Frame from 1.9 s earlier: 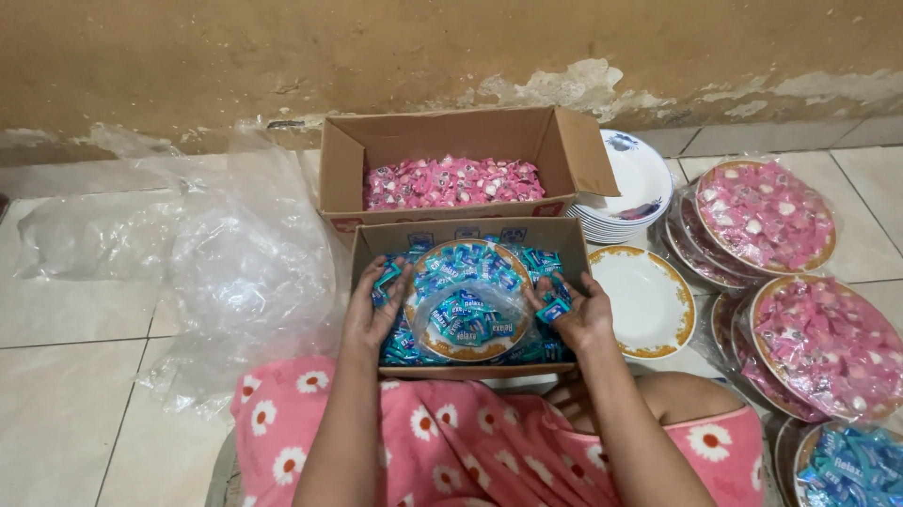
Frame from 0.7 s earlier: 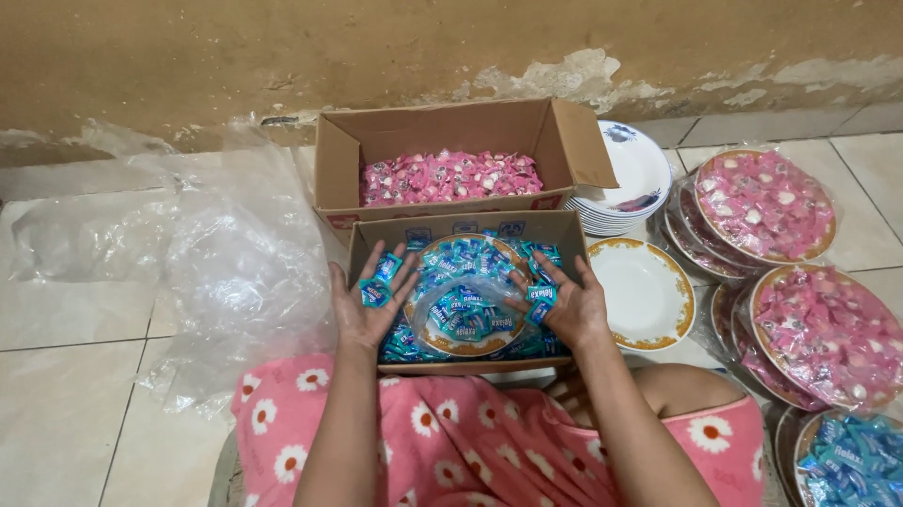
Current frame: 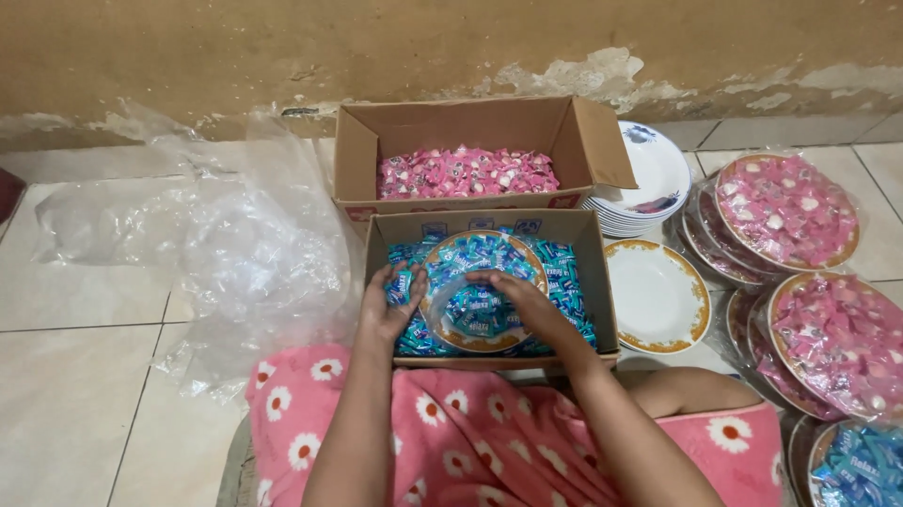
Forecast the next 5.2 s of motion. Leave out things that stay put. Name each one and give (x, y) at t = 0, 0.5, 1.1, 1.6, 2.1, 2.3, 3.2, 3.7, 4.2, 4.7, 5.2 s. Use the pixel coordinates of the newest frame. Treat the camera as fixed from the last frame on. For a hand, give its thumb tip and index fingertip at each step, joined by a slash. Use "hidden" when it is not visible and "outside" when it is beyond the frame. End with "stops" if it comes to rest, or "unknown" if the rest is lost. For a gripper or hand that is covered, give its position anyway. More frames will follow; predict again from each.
left hand: (387, 265)/(401, 262) (490, 329)/(491, 327) (395, 280)/(388, 251) (415, 317)/(414, 281) (402, 292)/(399, 277) (406, 285)/(405, 280) (406, 283)/(404, 280) (405, 270)/(410, 276) (374, 253)/(400, 243) (396, 268)/(410, 263) (413, 303)/(402, 292)
right hand: (498, 275)/(469, 277) (619, 251)/(592, 246) (555, 300)/(556, 273) (547, 311)/(541, 290) (560, 278)/(557, 257) (565, 273)/(565, 255) (568, 265)/(558, 259) (588, 255)/(570, 259) (612, 242)/(577, 242) (598, 246)/(569, 241) (599, 246)/(569, 240)

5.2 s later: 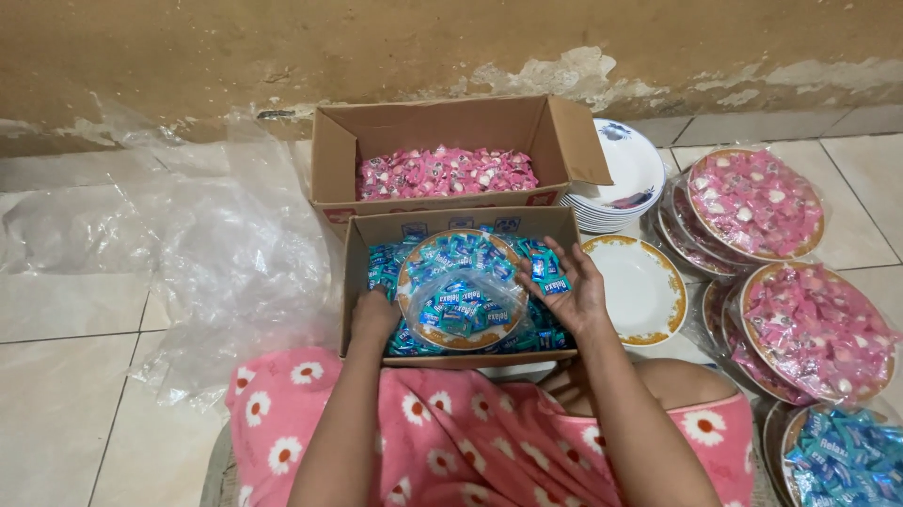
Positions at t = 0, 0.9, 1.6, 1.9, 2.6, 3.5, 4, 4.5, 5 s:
handful of blue wrapped candies: (547, 275) (539, 275) (469, 302) hidden hidden hidden hidden hidden hidden
left hand: (396, 304)/(385, 293) (468, 265)/(459, 268) (399, 293)/(396, 278) (396, 325)/(402, 293) (392, 324)/(396, 291) (373, 288)/(376, 269) (379, 289)/(377, 261) (364, 267)/(373, 256) (355, 264)/(373, 251)
right hand: (579, 244)/(550, 238) (572, 246)/(541, 238) (459, 314)/(447, 299) (455, 330)/(444, 323) (448, 322)/(435, 312) (527, 276)/(524, 260) (526, 306)/(523, 283) (532, 276)/(529, 268) (528, 283)/(528, 279)

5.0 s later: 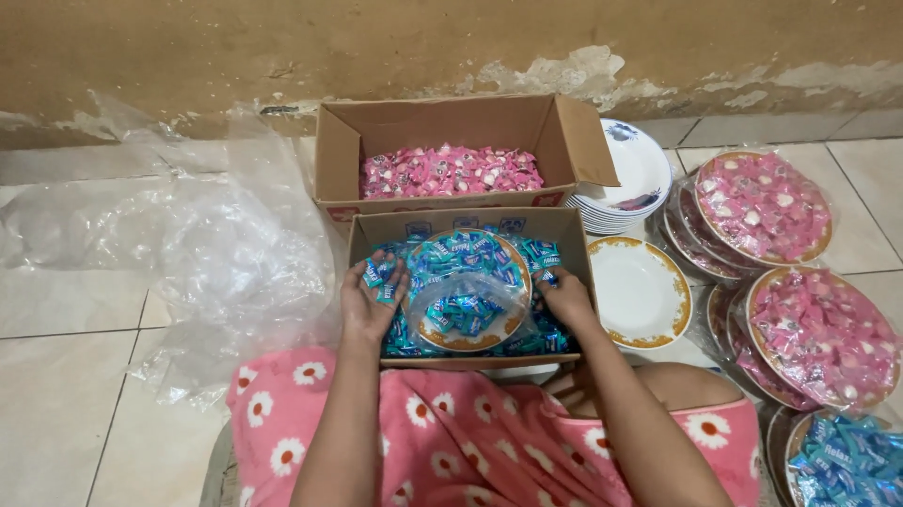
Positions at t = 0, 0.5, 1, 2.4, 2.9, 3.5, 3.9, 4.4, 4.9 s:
handful of blue wrapped candies: (546, 276) (543, 284) (546, 277) (550, 267) (556, 281) (547, 278) (561, 281) (556, 272) (481, 295)
right hand: (536, 285)/(536, 280) (545, 272)/(541, 264) (559, 258)/(544, 255) (593, 258)/(566, 234) (553, 263)/(547, 250) (534, 280)/(545, 281) (563, 261)/(550, 261) (602, 247)/(557, 232) (484, 292)/(470, 278)

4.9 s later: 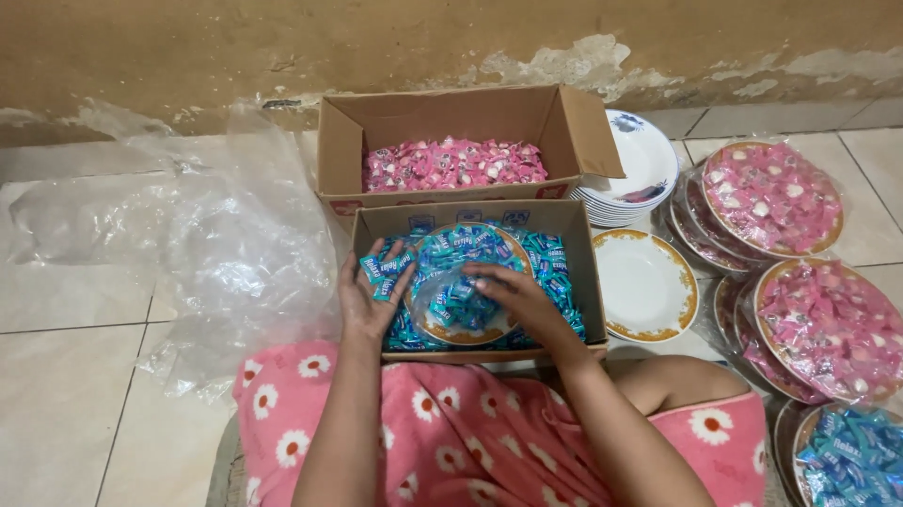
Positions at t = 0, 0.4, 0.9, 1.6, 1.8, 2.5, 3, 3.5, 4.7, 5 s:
handful of blue wrapped candies: (385, 272) (412, 310) hidden hidden hidden hidden hidden hidden hidden hidden
left hand: (351, 251)/(379, 240) (425, 309)/(431, 303) (427, 259)/(442, 256) (394, 293)/(387, 282) (391, 281)/(386, 279) (386, 277)/(381, 267) (390, 272)/(393, 276) (389, 275)/(393, 276) (392, 277)/(395, 278) (391, 279)/(394, 271)
right hand: (479, 286)/(465, 271) (562, 246)/(538, 238) (548, 256)/(539, 246) (526, 285)/(529, 275) (549, 266)/(555, 264) (561, 242)/(555, 236) (575, 237)/(559, 245) (593, 235)/(568, 234) (547, 248)/(550, 236) (543, 259)/(548, 231)

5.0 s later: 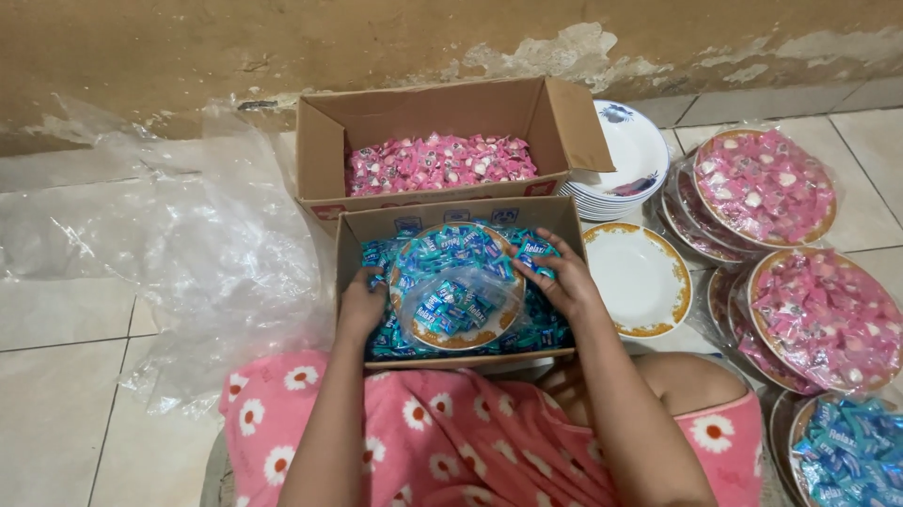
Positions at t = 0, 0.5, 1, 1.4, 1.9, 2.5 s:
handful of blue wrapped candies: (535, 253) (537, 259) (485, 301) hidden hidden hidden
handful of blue wrapped candies: (375, 277) (374, 273) (372, 280) (386, 287) (472, 280) hidden
left hand: (382, 286)/(385, 278) (357, 264)/(375, 238) (348, 260)/(372, 239) (388, 295)/(392, 243) (481, 278)/(482, 271) (397, 300)/(390, 270)
right hand: (536, 261)/(540, 232) (561, 255)/(544, 230) (493, 304)/(474, 279) (482, 269)/(462, 258) (551, 245)/(530, 237) (519, 289)/(519, 260)

